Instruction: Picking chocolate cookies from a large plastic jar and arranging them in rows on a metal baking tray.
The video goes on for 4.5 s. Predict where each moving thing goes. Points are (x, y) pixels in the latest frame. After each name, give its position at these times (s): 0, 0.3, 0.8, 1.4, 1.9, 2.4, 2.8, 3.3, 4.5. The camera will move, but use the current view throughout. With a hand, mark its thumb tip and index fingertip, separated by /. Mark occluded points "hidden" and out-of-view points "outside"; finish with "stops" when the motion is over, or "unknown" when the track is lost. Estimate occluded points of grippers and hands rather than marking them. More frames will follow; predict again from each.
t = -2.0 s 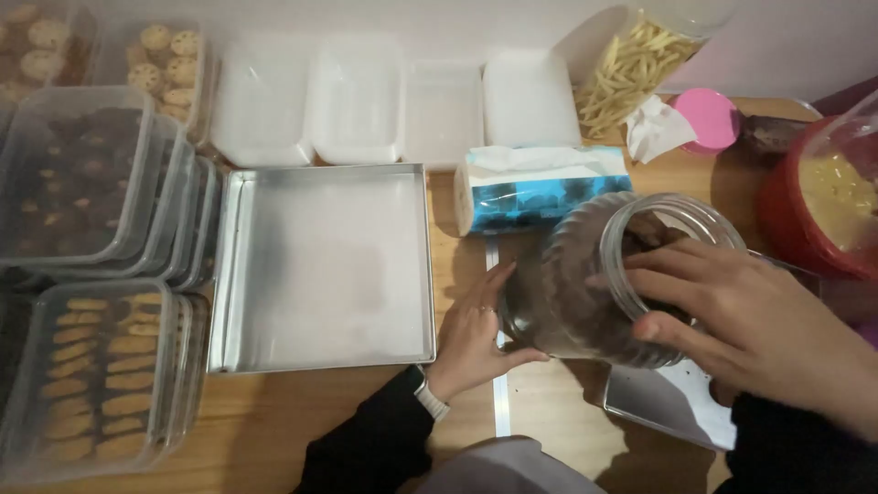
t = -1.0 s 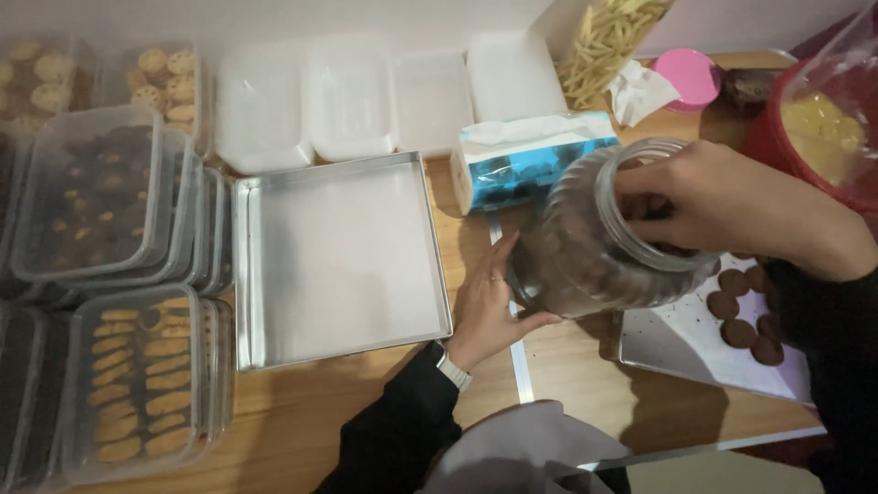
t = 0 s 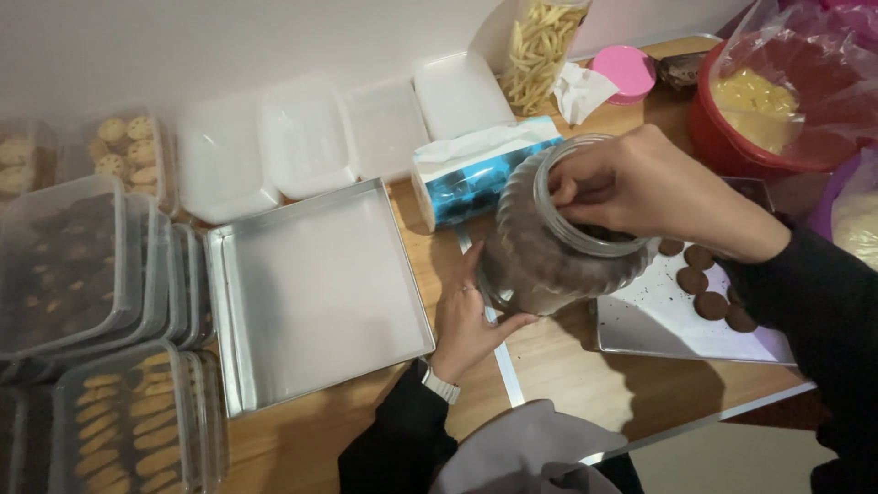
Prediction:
round chocolate cookie: (669, 244) (669, 244) (669, 244) (669, 244) (669, 244) (674, 241) (671, 237) (677, 217) (675, 224)
left hand: (537, 319)/(477, 241) (538, 320)/(477, 238) (540, 323)/(480, 243) (535, 321)/(474, 243) (535, 320)/(477, 248) (534, 314)/(495, 269) (533, 319)/(491, 261) (536, 322)/(484, 243) (535, 315)/(511, 282)
right hand: (560, 211)/(577, 211) (562, 222)/(554, 209) (555, 227)/(538, 209) (591, 186)/(596, 166) (724, 230)/(714, 219) (671, 251)/(669, 235) (671, 246)/(671, 226) (690, 228)/(675, 219) (680, 245)/(666, 228)

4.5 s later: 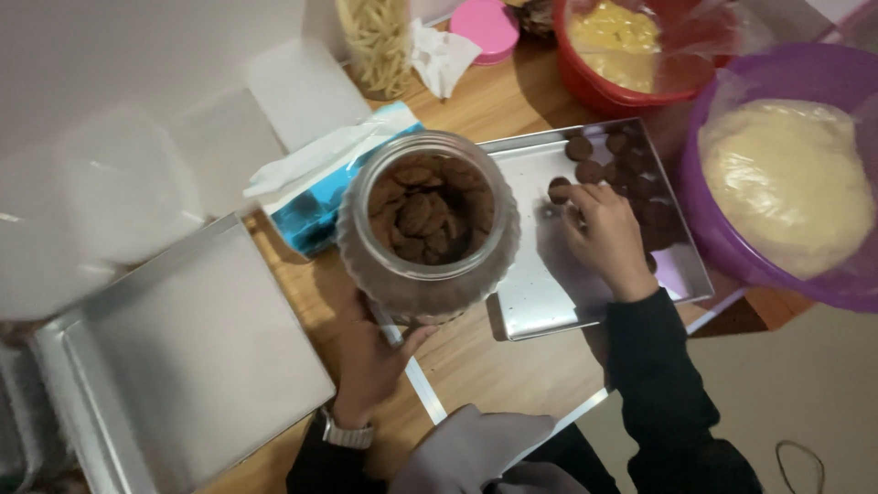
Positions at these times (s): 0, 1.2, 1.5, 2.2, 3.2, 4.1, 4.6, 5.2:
round chocolate cookie: (560, 189) (497, 150) (538, 116) (404, 189) hidden hidden hidden hidden
left hand: (435, 326)/(406, 294) (433, 332)/(350, 265) stops
right hand: (570, 210)/(554, 194) (516, 151)/(514, 123) (546, 110)/(576, 74) (447, 183)/(432, 190) (415, 252)/(398, 198) (414, 250)/(393, 193) (399, 253)/(379, 195) (400, 247)/(377, 192)

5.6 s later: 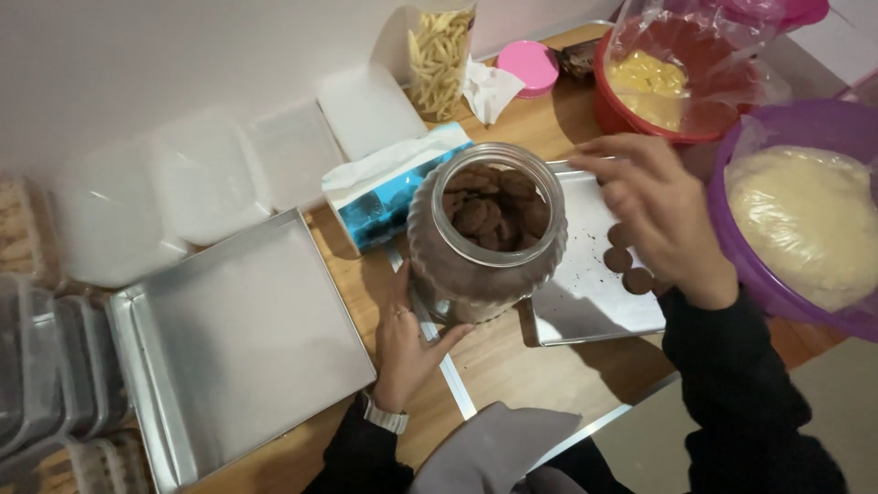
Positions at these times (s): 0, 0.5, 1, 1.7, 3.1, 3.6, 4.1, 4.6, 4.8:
round chocolate cookie: hidden hidden hidden (586, 251) (592, 266) (588, 268) (595, 260) (603, 232) (626, 190)
round chocolate cookie: (617, 259) (617, 259) (617, 259) (570, 276) stops
left hand: (474, 325)/(404, 262) (471, 328)/(407, 266) (474, 323)/(429, 269) (477, 327)/(417, 264) (470, 329)/(405, 260) stops
right hand: (610, 188)/(577, 160) (676, 270)/(672, 256) (622, 267)/(648, 234) (582, 274)/(590, 236) (586, 272)/(583, 240) (582, 283)/(581, 250) (596, 268)/(598, 253) (624, 241)/(602, 231) (652, 233)/(622, 202)

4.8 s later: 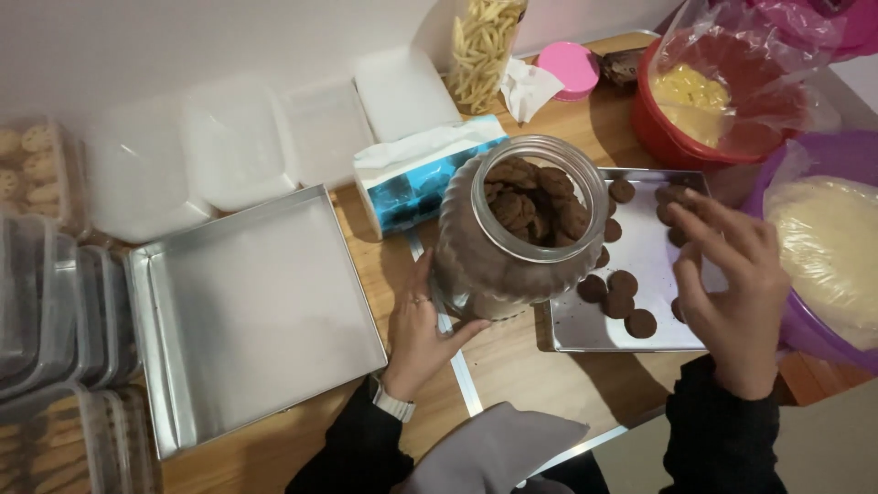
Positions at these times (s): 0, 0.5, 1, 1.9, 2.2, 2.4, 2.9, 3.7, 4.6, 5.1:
round chocolate cookie: (676, 198) (580, 173) (539, 170) (535, 165) hidden hidden hidden hidden hidden hidden
right hand: (697, 245)/(672, 209) (584, 244)/(580, 188) (558, 244)/(541, 192) (549, 210)/(545, 214) (546, 212)/(537, 189) (546, 211)/(533, 189) (547, 209)/(541, 206) (548, 208)/(533, 182) (553, 205)/(529, 168) (589, 208)/(553, 162)

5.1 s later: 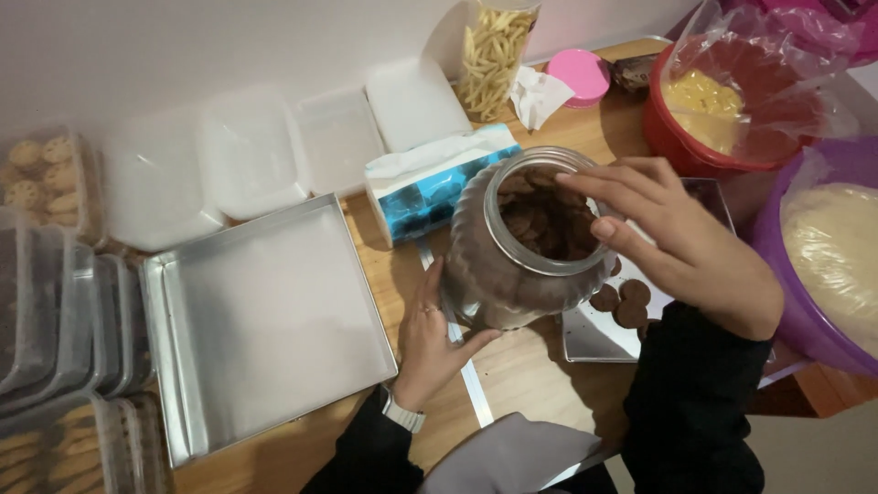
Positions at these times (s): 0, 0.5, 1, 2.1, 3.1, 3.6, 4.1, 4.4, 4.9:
round chocolate cookie: hidden hidden hidden hidden (663, 200) (660, 199) (657, 198) (662, 181) (646, 163)
right hand: (597, 224)/(560, 176) (732, 128)/(721, 115) (694, 186)/(689, 185) (675, 200)/(667, 196) (668, 227)/(662, 211) (662, 220)/(659, 203) (659, 220)/(653, 207) (669, 191)/(668, 176) (657, 177)/(659, 156)

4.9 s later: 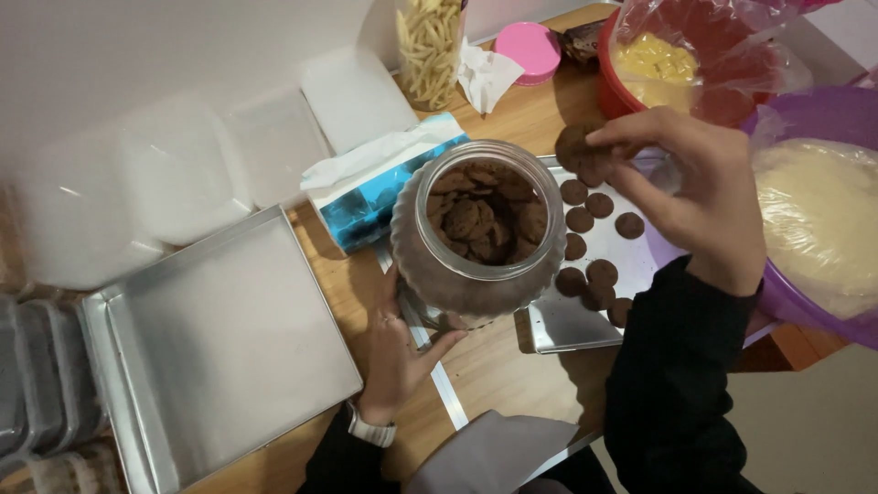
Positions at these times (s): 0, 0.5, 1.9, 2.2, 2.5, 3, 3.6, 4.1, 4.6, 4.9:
round chocolate cookie: (583, 148) (573, 160) (445, 193) (451, 193) hidden hidden hidden hidden hidden hidden
right hand: (596, 162)/(595, 140) (629, 177)/(592, 153) (462, 267)/(436, 224) (459, 281)/(446, 231) (467, 299)/(451, 217) (463, 293)/(456, 230) (460, 290)/(458, 236) (456, 286)/(456, 234) (452, 286)/(451, 230) (452, 286)/(446, 229)

